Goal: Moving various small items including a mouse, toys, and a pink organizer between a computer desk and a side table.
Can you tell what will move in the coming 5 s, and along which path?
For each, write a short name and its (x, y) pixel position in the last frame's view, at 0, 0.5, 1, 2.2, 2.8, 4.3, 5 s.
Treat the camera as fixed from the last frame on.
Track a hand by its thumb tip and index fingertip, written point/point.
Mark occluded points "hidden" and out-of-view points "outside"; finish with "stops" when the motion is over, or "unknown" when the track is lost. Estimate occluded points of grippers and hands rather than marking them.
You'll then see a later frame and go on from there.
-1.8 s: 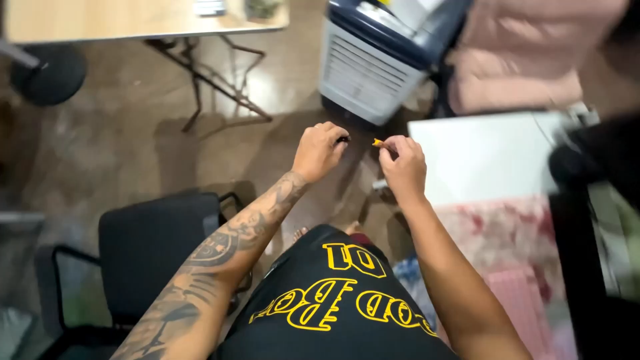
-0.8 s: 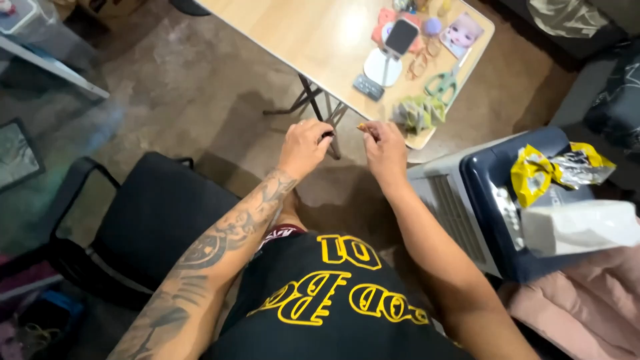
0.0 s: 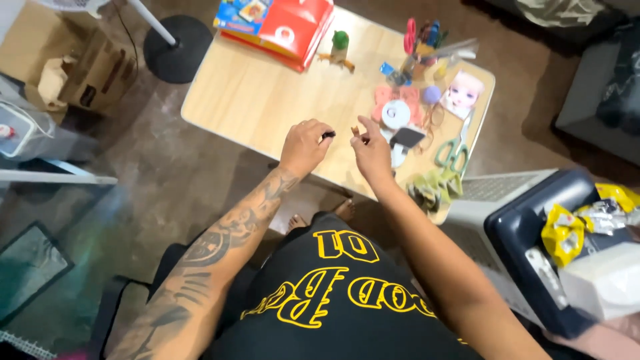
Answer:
small dark toy animal: (329, 134) (335, 80) (336, 48) hidden (424, 90) hidden hidden
small brown and yellow toy animal: (358, 134) (347, 91) (362, 70) (366, 74) (366, 74) hidden hidden
left hand: (330, 139)/(331, 135) (333, 94)/(335, 91) (334, 65)/(336, 63) (363, 70)/(368, 57) (507, 200)/(536, 192) outside outside
right hand: (353, 139)/(361, 119) (353, 84)/(358, 86) (370, 62)/(371, 65) (364, 83)/(367, 85) (512, 228)/(541, 229) outside outside

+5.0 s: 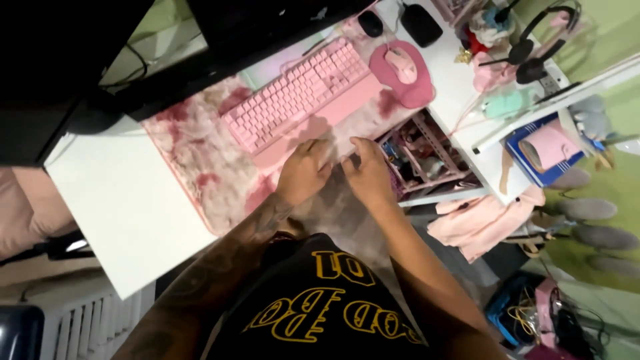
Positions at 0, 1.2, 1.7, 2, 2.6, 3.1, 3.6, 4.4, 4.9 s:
small gray toy animal: hidden hidden (320, 14) (317, 12) (267, 72) (217, 253) outside outside outside
left hand: (329, 163)/(328, 140) (319, 30)/(306, 11) (323, 25)/(309, 7) (320, 16)/outside (261, 72)/(260, 69) (225, 273)/(217, 275) outside outside outside
right hand: (344, 159)/(353, 137) (336, 10)/outside (322, 0)/outside outside (270, 59)/(266, 52) (218, 258)/(208, 255) outside outside outside

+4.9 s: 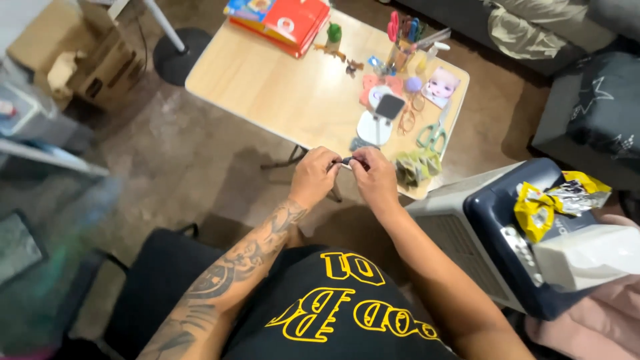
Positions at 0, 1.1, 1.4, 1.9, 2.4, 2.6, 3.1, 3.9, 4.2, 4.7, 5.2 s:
small gray toy animal: (346, 161) (331, 63) (336, 57) (340, 56) (341, 63) (341, 63) (341, 63) hidden hidden hidden hidden
left hand: (339, 165)/(337, 160) (323, 48)/(323, 46) (323, 38)/(325, 31) (322, 42)/(330, 36) (333, 29)/(342, 19) (360, 18)/(370, 10) (452, 138)/(476, 130) outside outside outside outside
right hand: (352, 161)/(356, 154) (335, 48)/(339, 48) (337, 43)/(342, 42) (343, 41)/(346, 40) (351, 30)/(357, 27) (370, 22)/(378, 21) (458, 158)/(479, 161) outside outside outside outside

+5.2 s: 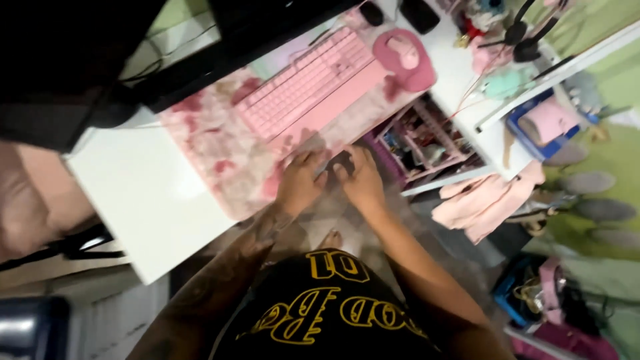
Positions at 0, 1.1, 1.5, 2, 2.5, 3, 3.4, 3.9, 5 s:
black wireless mouse: (371, 13) (371, 13) (371, 13) (368, 11) (374, 10) (325, 53) (282, 154) (263, 323) outside
left hand: (325, 173)/(327, 152) (387, 64)/(384, 46) (378, 35)/(373, 18) (385, 5)/outside outside (331, 46)/(317, 40) (300, 161)/(272, 162) (284, 345)/outside outside
right hand: (336, 167)/(346, 147) (393, 70)/(397, 53) (386, 31)/(391, 19) (373, 5)/outside outside (346, 48)/(332, 20) (311, 155)/(280, 137) (294, 333)/(250, 331) outside

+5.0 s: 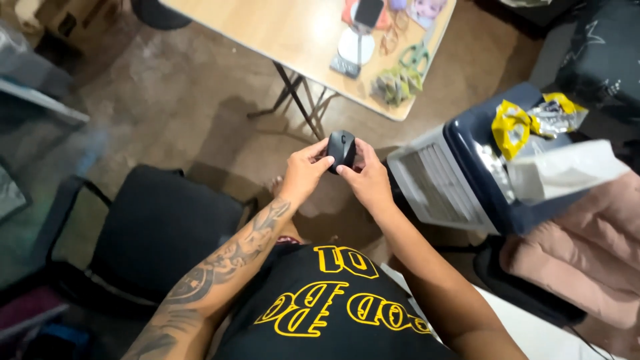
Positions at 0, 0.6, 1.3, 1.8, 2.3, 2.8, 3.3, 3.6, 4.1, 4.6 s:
black wireless mouse: (341, 150) (320, 49) (324, 7) outside outside outside (332, 2) (332, 2) hidden hidden
left hand: (330, 160)/(328, 139) (308, 56)/(308, 35) (316, 10)/outside outside outside outside (440, 83)/(475, 68) (448, 213)/(486, 211) (440, 335)/(477, 352) outside
right hand: (339, 169)/(357, 139) (316, 58)/(334, 37) (329, 12)/outside outside outside outside (444, 115)/(480, 127) (447, 236)/(477, 258) (426, 345)/outside outside

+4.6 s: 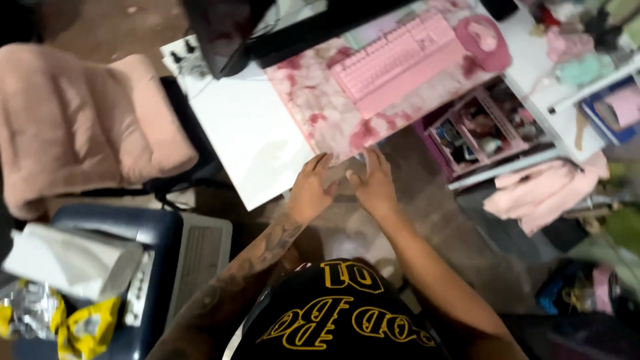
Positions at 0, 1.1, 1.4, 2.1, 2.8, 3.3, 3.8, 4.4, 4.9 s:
round green toy: hidden hidden hidden outside outside outside outside (437, 0) (400, 116)
left hand: (335, 183)/(329, 154) (479, 109)/(476, 82) (481, 83)/(481, 57) (479, 22)/(472, 0) outside outside outside outside (421, 119)/(402, 113)
right hand: (351, 174)/(368, 148) (488, 101)/(504, 80) (491, 78)/(505, 58) (489, 24)/(497, 4) outside outside outside outside (418, 110)/(407, 103)

